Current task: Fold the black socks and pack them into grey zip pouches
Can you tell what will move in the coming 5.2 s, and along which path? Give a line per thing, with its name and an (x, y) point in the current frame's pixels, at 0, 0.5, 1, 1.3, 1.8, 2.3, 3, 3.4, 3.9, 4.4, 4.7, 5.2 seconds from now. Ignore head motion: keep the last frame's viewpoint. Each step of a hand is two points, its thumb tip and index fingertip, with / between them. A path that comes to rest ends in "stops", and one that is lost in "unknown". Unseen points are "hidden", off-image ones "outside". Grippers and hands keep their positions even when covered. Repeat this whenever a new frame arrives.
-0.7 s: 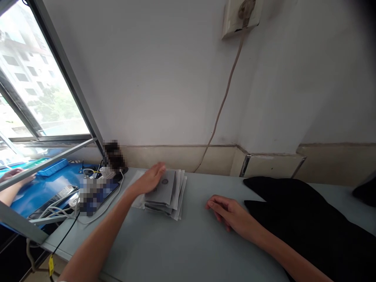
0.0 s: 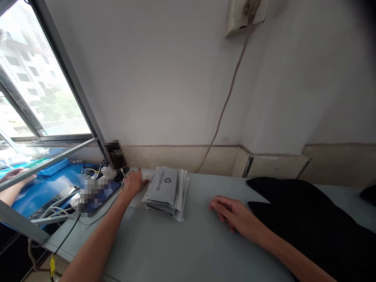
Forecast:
black sock fabric: (313, 227) (313, 227) (313, 227) (313, 227) (313, 227) (329, 254) (273, 251) (269, 248) (293, 247) (295, 257) (266, 223) (258, 217)
frosted grey zip pouch: (139, 190) (139, 173) (183, 193) (212, 215) (214, 205) (196, 199) (179, 194) (179, 201) (182, 201) stops
left hand: (146, 179)/(140, 170) (135, 162)/(135, 161) (173, 172)/(175, 166) (191, 184)/(184, 166) (229, 239)/(223, 208) (216, 225)/(203, 204) (191, 203)/(184, 197) (190, 202)/(187, 197) (231, 197)/(222, 172) (229, 221)/(251, 215) (248, 250)/(242, 244) (232, 238)/(239, 241)
right hand: (210, 200)/(212, 213) (210, 200)/(211, 213) (213, 200)/(212, 214) (223, 188)/(212, 199) (226, 188)/(219, 193) (260, 195)/(255, 187) (229, 210)/(226, 192) (247, 189)/(243, 181) (261, 177)/(264, 177) unknown

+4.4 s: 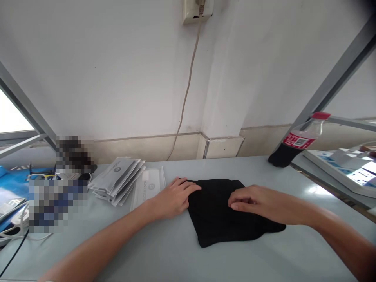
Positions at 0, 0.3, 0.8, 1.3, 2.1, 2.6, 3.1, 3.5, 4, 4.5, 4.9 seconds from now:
black sock fabric: (222, 212) (210, 192) (205, 189) (206, 198) (200, 195) (196, 198) (194, 200) (185, 191) (192, 181) (178, 184) (180, 197)
frosted grey zip pouch: (148, 191) (148, 191) (148, 191) (148, 191) (148, 191) (148, 191) (148, 191) (148, 191) (149, 191) (154, 196) (155, 184)
left hand: (189, 198)/(204, 189) (200, 216)/(198, 213) (191, 211)/(196, 211) (184, 180)/(184, 188) (179, 188)/(179, 179) (199, 221)/(196, 195) (174, 188)/(176, 181) (174, 175)/(176, 174) (163, 178)/(155, 179) (167, 187)/(163, 190) (164, 179)/(162, 184)

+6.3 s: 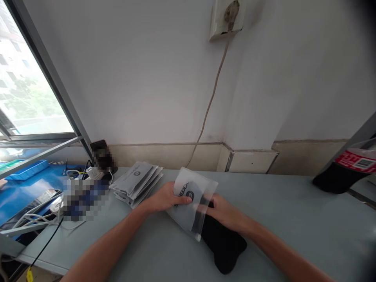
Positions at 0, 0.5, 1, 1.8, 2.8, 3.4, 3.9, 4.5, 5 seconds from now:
black sock fabric: (217, 233) (195, 174) (212, 177) (211, 193) (210, 218) (204, 208) (209, 212) (204, 206) (193, 201)
frosted grey zip pouch: (192, 201) (173, 173) (187, 182) (193, 202) (195, 217) (195, 206) (204, 210) (197, 203) (188, 198)
left hand: (193, 200)/(191, 196) (173, 170)/(169, 170) (192, 188)/(184, 177) (180, 176)/(185, 187) (185, 181)/(191, 196) (181, 179)/(191, 176) (205, 202)/(199, 189) (195, 192)/(192, 187) (185, 182)/(182, 182)
right hand: (195, 205)/(187, 197) (216, 178)/(201, 187) (214, 176)/(208, 174) (202, 197)/(198, 193) (203, 212)/(194, 202) (201, 196)/(192, 193) unknown

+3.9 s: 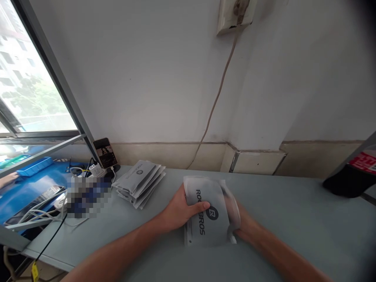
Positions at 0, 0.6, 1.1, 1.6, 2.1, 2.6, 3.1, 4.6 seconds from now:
black sock fabric: (213, 213) (208, 206) (197, 201) (208, 205) (204, 198) (213, 211) (213, 208) (205, 200)
frosted grey zip pouch: (209, 211) (201, 204) (191, 198) (203, 202) (197, 196) (208, 209) (208, 205) (200, 197)
left hand: (209, 203)/(202, 189) (199, 192)/(195, 187) (188, 182)/(185, 182) (197, 190)/(194, 188) (194, 188)/(189, 181) (204, 201)/(202, 191) (205, 204)/(204, 192) (200, 197)/(199, 193)

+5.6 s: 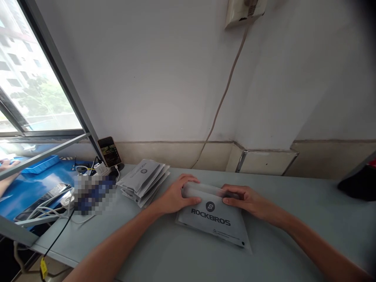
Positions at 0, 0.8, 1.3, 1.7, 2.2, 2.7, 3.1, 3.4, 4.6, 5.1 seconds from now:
frosted grey zip pouch: (212, 213) (207, 208) (216, 207) (208, 198) (212, 199) (219, 208) (216, 245) (216, 248) (201, 198) (218, 195)
left hand: (202, 202)/(200, 182) (194, 189)/(189, 188) (203, 195)/(191, 174) (192, 179)/(192, 191) (192, 179)/(194, 190) (189, 178)/(191, 184) (208, 196)/(202, 201) (208, 200)/(203, 203) (196, 184)/(190, 177) (148, 158)/(143, 156)
right hand: (223, 197)/(219, 202) (219, 188)/(216, 191) (224, 179)/(226, 186) (223, 181)/(221, 182) (226, 178)/(225, 187) (223, 180)/(225, 189) (203, 205)/(213, 207) (204, 204)/(212, 210) (215, 205)/(206, 200) (222, 181)/(216, 185)

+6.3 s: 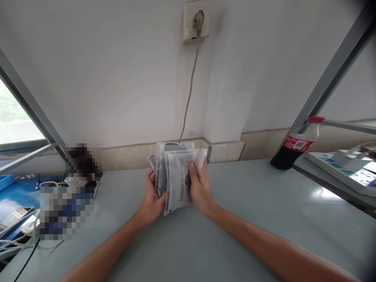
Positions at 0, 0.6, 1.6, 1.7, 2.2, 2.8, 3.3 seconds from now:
frosted grey zip pouch: (183, 179) (180, 189) (169, 192) (171, 196) (168, 192) (169, 186) (167, 184)
stack of packed grey pouches: (170, 172) (174, 179) (168, 180) (169, 183) (169, 182) (170, 195) (169, 194)
left hand: (170, 188)/(157, 169) (175, 198)/(160, 174) (174, 193)/(164, 174) (174, 195)/(164, 176) (173, 196)/(162, 174) (164, 178)/(162, 178) (163, 178)/(157, 180)
right hand: (193, 163)/(185, 160) (187, 179)/(182, 160) unknown

